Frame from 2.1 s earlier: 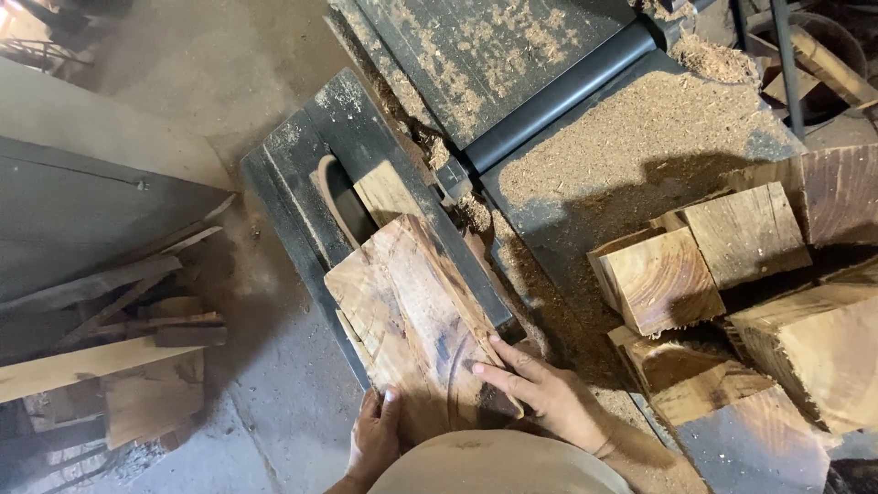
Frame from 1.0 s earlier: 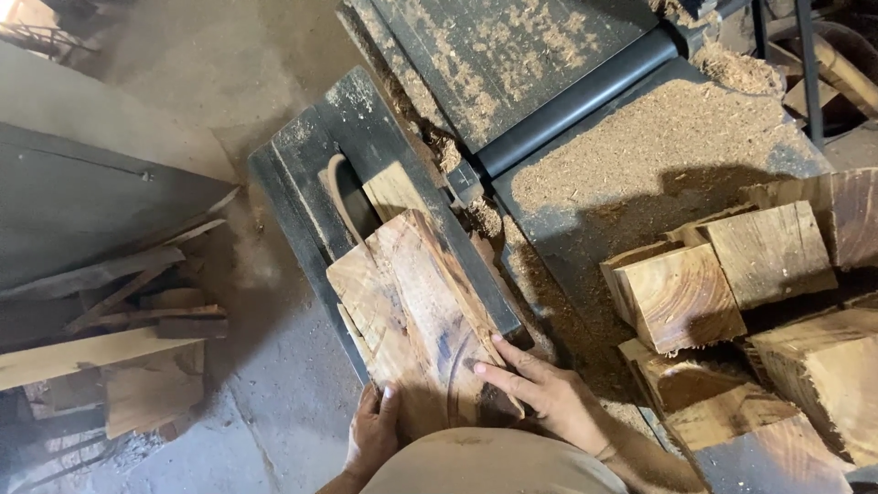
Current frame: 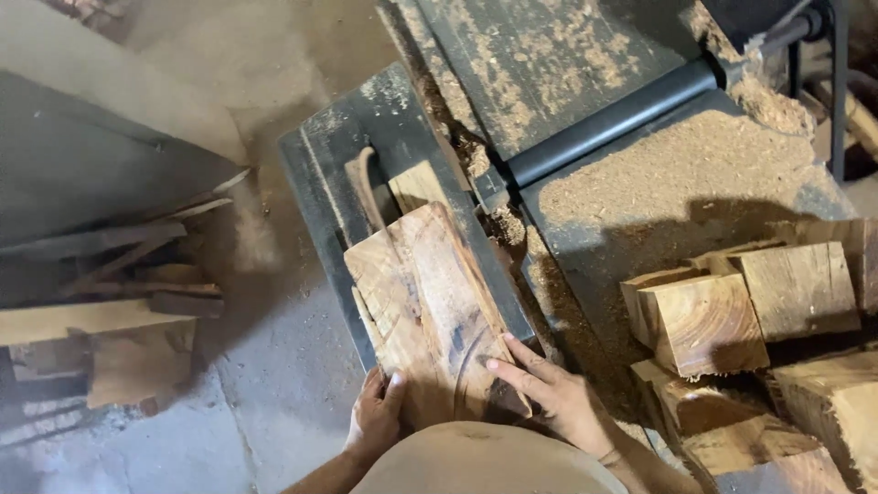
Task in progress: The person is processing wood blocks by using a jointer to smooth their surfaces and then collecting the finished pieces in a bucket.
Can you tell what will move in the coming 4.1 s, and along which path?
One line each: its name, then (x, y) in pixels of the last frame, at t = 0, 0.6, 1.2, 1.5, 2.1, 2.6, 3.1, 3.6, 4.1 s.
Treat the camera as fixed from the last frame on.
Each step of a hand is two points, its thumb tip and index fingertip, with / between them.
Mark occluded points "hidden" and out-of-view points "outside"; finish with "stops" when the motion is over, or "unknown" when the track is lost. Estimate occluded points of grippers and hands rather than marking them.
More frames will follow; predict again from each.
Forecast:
large cracked wood block: (432, 316) (417, 363) (401, 380) (400, 383) (426, 386) (424, 399) (412, 419) (407, 419) (409, 406)
left hand: (400, 374)/(401, 369) (379, 402)/(395, 392) (382, 451)/(368, 412) (376, 469)/(359, 436) (447, 457)/(423, 431) (458, 461)/(428, 425) (439, 470)/(430, 459) (435, 469)/(426, 462) (434, 462)/(427, 453)
right hand: (494, 427)/(494, 365) (486, 460)/(479, 391) (461, 391)/(466, 352) (465, 378)/(471, 343) (483, 385)/(479, 375) (498, 422)/(487, 406) (498, 422)/(484, 411) (495, 423)/(480, 412) (497, 407)/(484, 393)

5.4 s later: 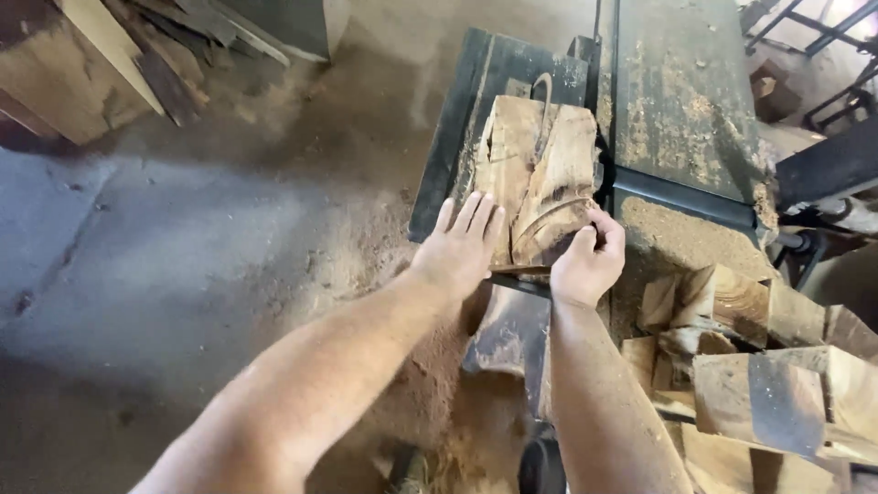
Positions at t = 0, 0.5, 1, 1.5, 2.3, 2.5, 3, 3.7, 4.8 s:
large cracked wood block: (532, 181) (532, 186) (533, 182) (529, 180) (530, 174) (531, 169) (532, 168) (529, 167) (528, 158)
left hand: (483, 286)/(502, 219) (484, 282)/(503, 213) (483, 280)/(504, 212) (483, 275)/(504, 210) (484, 269)/(504, 202) (484, 266)/(504, 200) (485, 263)/(504, 197) (489, 255)/(505, 188) (486, 241)/(504, 178)
right hand: (591, 235)/(589, 219) (590, 234)/(589, 218) (592, 232)/(588, 218) (590, 230)/(585, 217) (590, 223)/(582, 213) (589, 222)/(581, 212) (588, 219)/(581, 210) (587, 216)/(578, 205) (587, 209)/(579, 196)

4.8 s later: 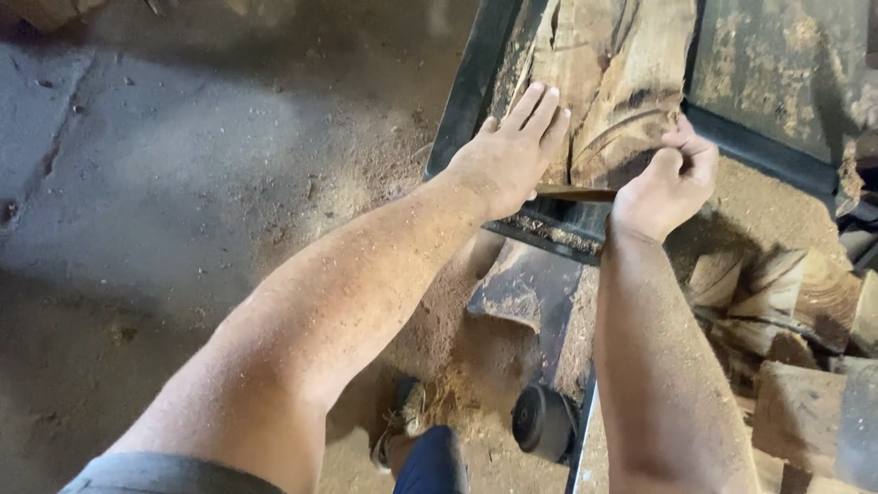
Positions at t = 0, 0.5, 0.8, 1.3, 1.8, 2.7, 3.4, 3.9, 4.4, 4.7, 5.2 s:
large cracked wood block: (604, 82) (608, 81) (611, 81) (611, 85) (618, 81) (618, 76) (617, 69) (617, 62) (614, 56) (613, 53) (607, 43)
left hand: (528, 193)/(564, 110) (531, 201)/(565, 114) (531, 201)/(566, 115) (534, 197)/(571, 113) (542, 171)/(570, 117) (547, 163)/(568, 111) (548, 150)/(570, 104) (547, 143)/(569, 98) (548, 140)/(568, 93) (551, 130)/(567, 87) (552, 115)/(570, 77)
right hand: (669, 162)/(663, 144) (673, 147)/(680, 129) (667, 142)/(670, 124) (682, 127)/(683, 114) (685, 132)/(685, 114) (687, 126)/(689, 109) (684, 121)/(696, 101) (685, 118)/(698, 92) (687, 110)/(696, 82) (687, 105)/(696, 79) (688, 99)/(696, 74)

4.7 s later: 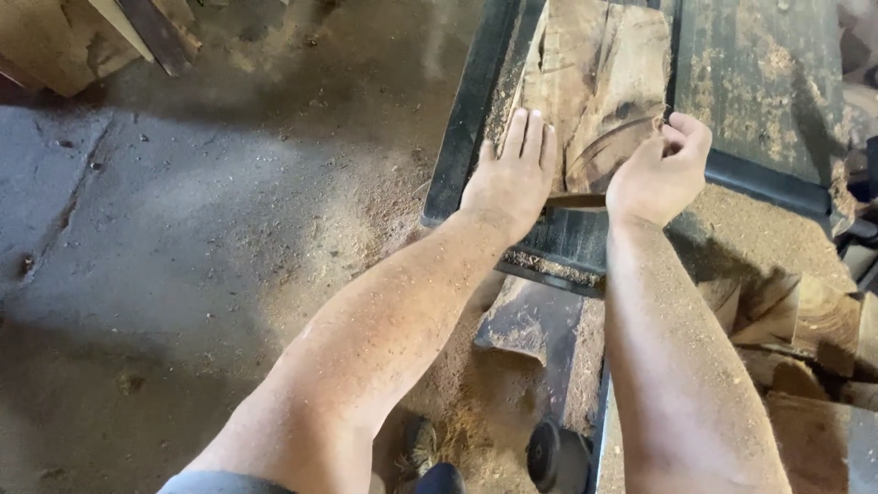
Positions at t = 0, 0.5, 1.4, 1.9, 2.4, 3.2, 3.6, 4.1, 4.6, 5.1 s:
large cracked wood block: (590, 99) (585, 91) (581, 87) (581, 79) (586, 79) (592, 62) (595, 52) (595, 39) (592, 27) (592, 3)
left hand: (538, 171)/(550, 131) (538, 157)/(551, 122) (540, 154)/(549, 118) (540, 149)/(550, 112) (539, 149)/(551, 110) (544, 132)/(561, 83) (544, 145)/(559, 82) (543, 120)/(561, 73) (547, 103)/(561, 60) (555, 82)/(563, 39)
right hand: (665, 142)/(671, 118) (665, 137)/(670, 113) (663, 130)/(672, 105) (660, 124)/(671, 100) (659, 116)/(672, 93) (666, 112)/(672, 92) (667, 106)/(672, 85) (668, 96)/(671, 76) (667, 77)/(671, 58) (666, 49)/(673, 31)

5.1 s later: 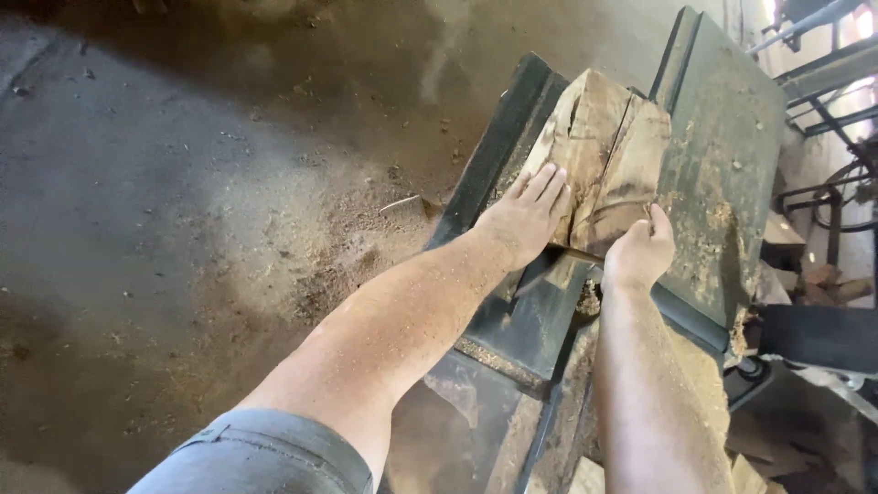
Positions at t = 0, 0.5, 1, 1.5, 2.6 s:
large cracked wood block: (597, 162) (588, 134) (582, 132) (579, 151) (579, 151)
narrow sawn wood block: hidden (639, 156) (620, 215) (567, 320) (544, 424)
left hand: (551, 226)/(566, 193) (565, 202)/(579, 174) (544, 218)/(564, 181) (265, 362)/(293, 330) (462, 461)/(464, 422)
right hand: (645, 230)/(654, 211) (654, 203)/(661, 188) (638, 264)/(646, 247) (542, 383)/(607, 372) outside

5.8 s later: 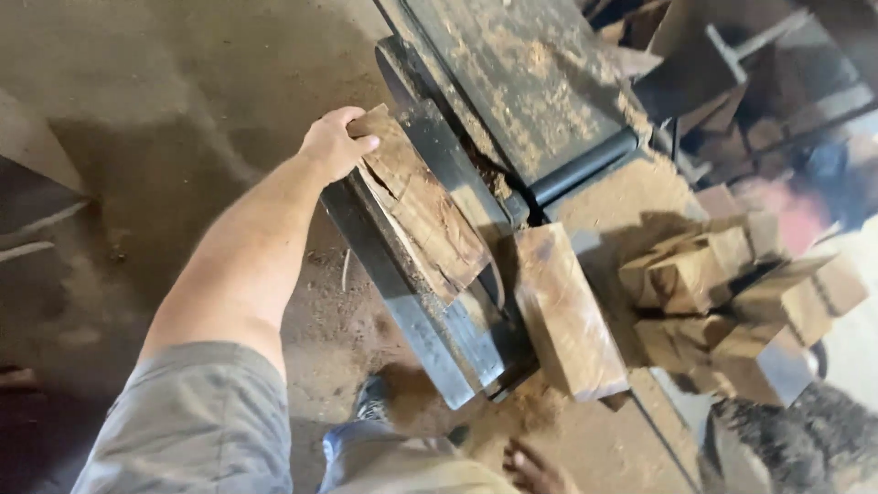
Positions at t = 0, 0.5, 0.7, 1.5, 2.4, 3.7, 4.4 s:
large cracked wood block: (417, 203) (431, 276) (440, 307) (453, 386) outside outside outside
left hand: (378, 148)/(369, 126) (374, 234)/(360, 200) (370, 268)/(357, 241) (378, 381)/(370, 315) outside outside outside
right hand: (516, 448)/(511, 435) (490, 369)/(513, 345) (505, 379)/(514, 355) (530, 441)/(520, 436) outside outside outside

